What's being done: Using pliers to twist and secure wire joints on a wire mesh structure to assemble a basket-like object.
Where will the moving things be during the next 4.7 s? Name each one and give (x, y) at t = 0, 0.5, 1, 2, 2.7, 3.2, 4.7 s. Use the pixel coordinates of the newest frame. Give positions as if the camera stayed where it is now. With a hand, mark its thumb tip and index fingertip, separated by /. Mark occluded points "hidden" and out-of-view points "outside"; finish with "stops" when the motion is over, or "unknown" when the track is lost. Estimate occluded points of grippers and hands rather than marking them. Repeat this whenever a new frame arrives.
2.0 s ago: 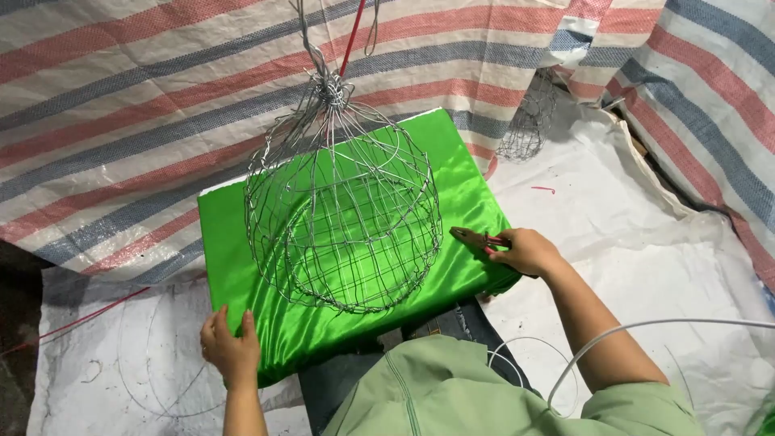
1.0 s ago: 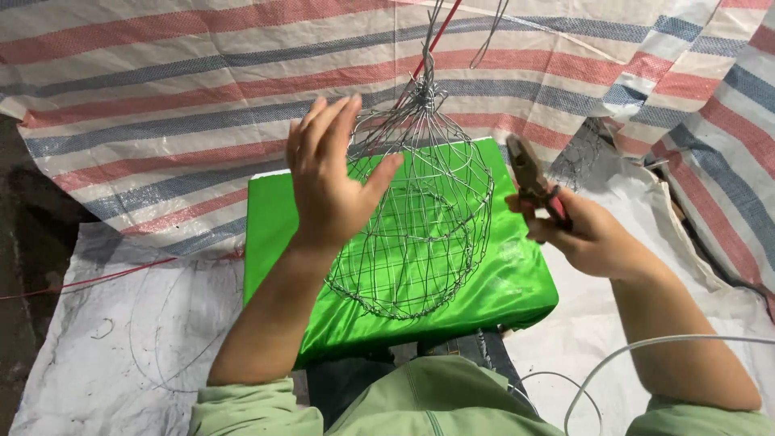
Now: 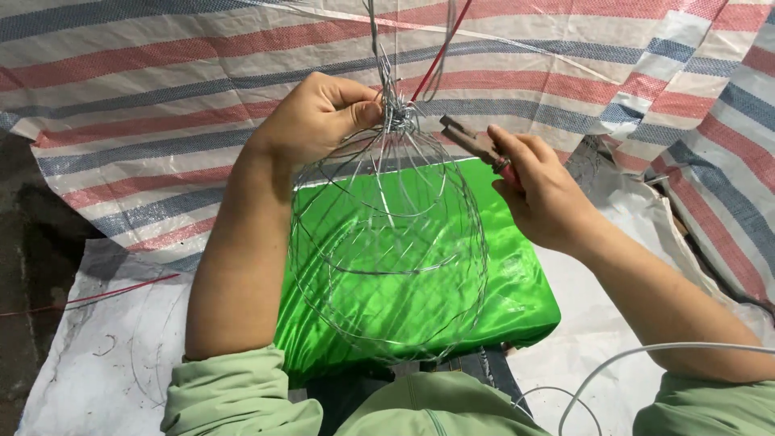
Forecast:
wire mesh basket with hook: (387, 236) (391, 250) (391, 256) (392, 254) (404, 257) (408, 264) (405, 265)
red-handled pliers: (496, 157) (487, 146) (464, 151) (479, 140) (474, 153) (460, 171) (465, 182)
left hand: (386, 107)/(369, 133) (406, 162)/(416, 163) (424, 190)/(411, 159) (432, 199)/(409, 155) (402, 185)/(407, 137) (403, 197)/(415, 157) (400, 197)/(405, 175)
right hand: (499, 182)/(495, 128) (497, 159)/(493, 114) (468, 140)/(457, 112) (484, 163)/(476, 118) (483, 176)/(479, 113) (469, 196)/(465, 142) (473, 203)/(454, 169)

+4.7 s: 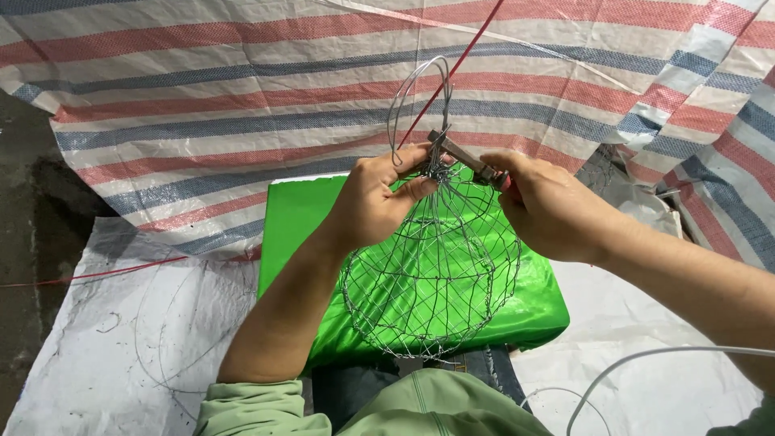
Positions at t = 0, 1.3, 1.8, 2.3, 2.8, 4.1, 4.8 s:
red-handled pliers: (494, 176) (499, 168) (519, 156) (530, 132) (524, 141) (526, 156) (512, 162)
left hand: (436, 183)/(440, 163) (442, 189)/(451, 155) (464, 129)/(450, 38) (434, 90)/(455, 49) (426, 89)/(454, 70) (446, 155)/(457, 162) (441, 161)/(459, 170)
right hand: (501, 197)/(483, 162) (508, 180)/(509, 164) (538, 160)/(527, 131) (556, 148)/(541, 98) (535, 140)/(535, 116) (531, 165)/(534, 141) (510, 187)/(510, 181)

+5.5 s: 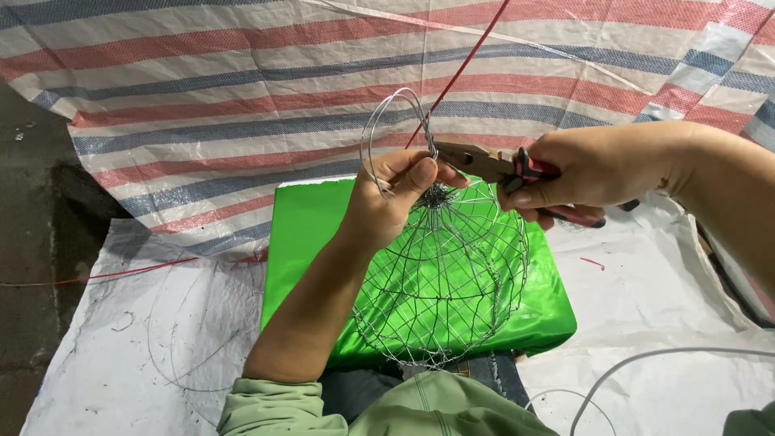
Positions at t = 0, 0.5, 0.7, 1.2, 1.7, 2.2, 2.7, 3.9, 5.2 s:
wire mesh basket with hook: (438, 260) (438, 266) (438, 265) (435, 262) (440, 259) (445, 258) (446, 250) (449, 247) (442, 253)
red-handled pliers: (511, 171) (539, 169) (529, 181) (537, 186) (564, 188) (564, 172) (505, 141) (478, 136) (519, 135)
left hand: (436, 167)/(457, 178) (443, 177)/(465, 168) (446, 175)/(464, 165) (446, 169)/(463, 170) (469, 212)/(430, 168) (421, 196)/(434, 135) (448, 176)/(442, 144) (447, 173)/(446, 153) (402, 168)/(408, 129)
right hand: (507, 204)/(542, 222) (542, 191)/(536, 158) (527, 203)/(532, 172) (534, 212)/(539, 177) (563, 215)/(558, 184) (558, 200)/(555, 170) (501, 170)/(499, 121) (459, 156)/(452, 125) (530, 123)/(518, 98)

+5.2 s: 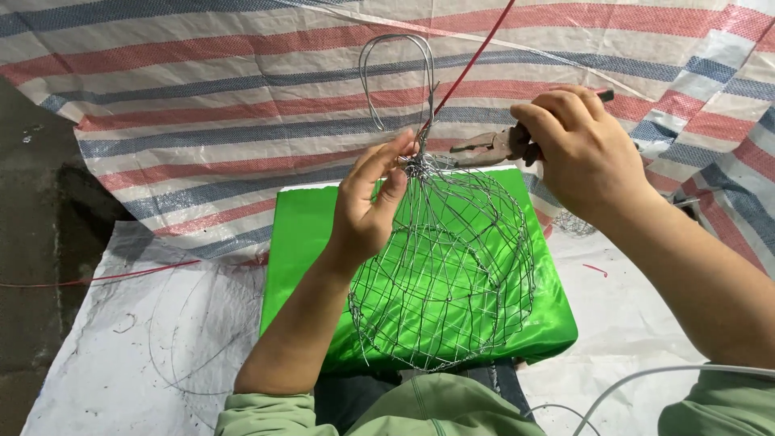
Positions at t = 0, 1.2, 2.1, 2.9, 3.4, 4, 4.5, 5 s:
wire mesh basket with hook: (441, 260) (452, 263) (454, 264) (409, 226) (402, 242) (402, 248) stops
red-handled pliers: (518, 143) (490, 132) (505, 155) (539, 168) (497, 195) (461, 170) (462, 169) (465, 135)
left hand: (401, 175)/(408, 136) (448, 210)/(430, 137) (450, 207)/(443, 143) (430, 175)/(418, 110) (421, 179)/(391, 133) (392, 158)/(396, 133) (393, 161)/(396, 135) (395, 167)/(392, 133)
right hand: (530, 130)/(518, 106) (474, 123)/(494, 100) (514, 166)/(514, 137) (522, 195)/(512, 194) (484, 222)/(469, 219) (453, 195)/(476, 193) (453, 191)/(471, 186) (478, 105)/(489, 113)

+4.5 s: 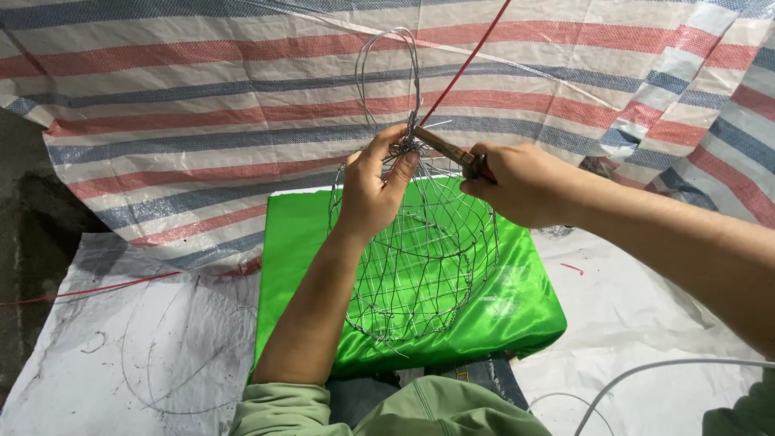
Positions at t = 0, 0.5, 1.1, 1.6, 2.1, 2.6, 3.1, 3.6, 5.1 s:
wire mesh basket with hook: (414, 240) (417, 241) (422, 237) (438, 244) (451, 248) (448, 249) (452, 252) (454, 252) (467, 251)
red-handled pliers: (472, 162) (481, 128) (514, 130) (513, 126) (509, 126) (491, 83) (472, 84) (473, 82) (499, 118)
left hand: (410, 154)/(411, 131) (411, 161)/(402, 130) (434, 136)/(420, 117) (434, 114)/(433, 149) (438, 115)/(445, 137) (427, 115)/(441, 137) (429, 115)/(445, 139) (431, 120)/(449, 138) (435, 62)/(427, 70)
right hand: (466, 183)/(480, 178) (494, 99)/(504, 108) (517, 138)/(515, 120) (513, 146)/(514, 130) (505, 150)/(504, 133) (456, 109)/(444, 90) (439, 118)/(442, 114) (440, 113)/(447, 127) (451, 148)/(459, 131)

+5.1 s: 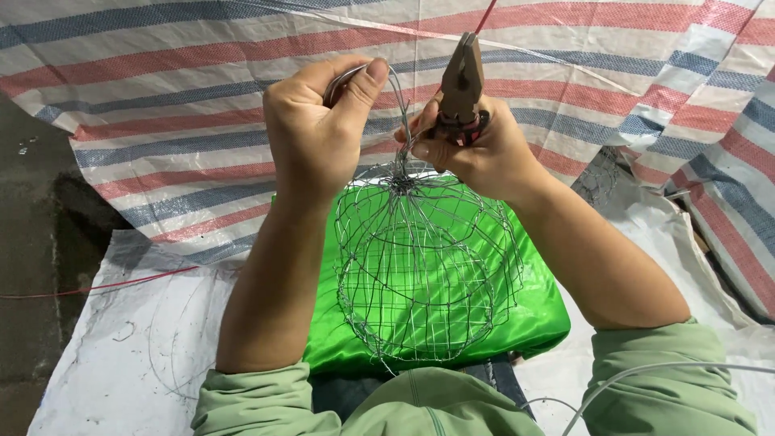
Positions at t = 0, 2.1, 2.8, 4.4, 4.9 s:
red-handled pliers: (460, 119) (465, 119) (566, 272) (506, 314) (506, 314)
left hand: (382, 66)/(380, 72) (331, 435)/(343, 435) (415, 173)/(404, 134) (429, 145)/(430, 141) (430, 147)/(431, 143)
right hand: (413, 151)/(419, 133) (425, 136)/(435, 127) (551, 263)/(562, 255) unknown

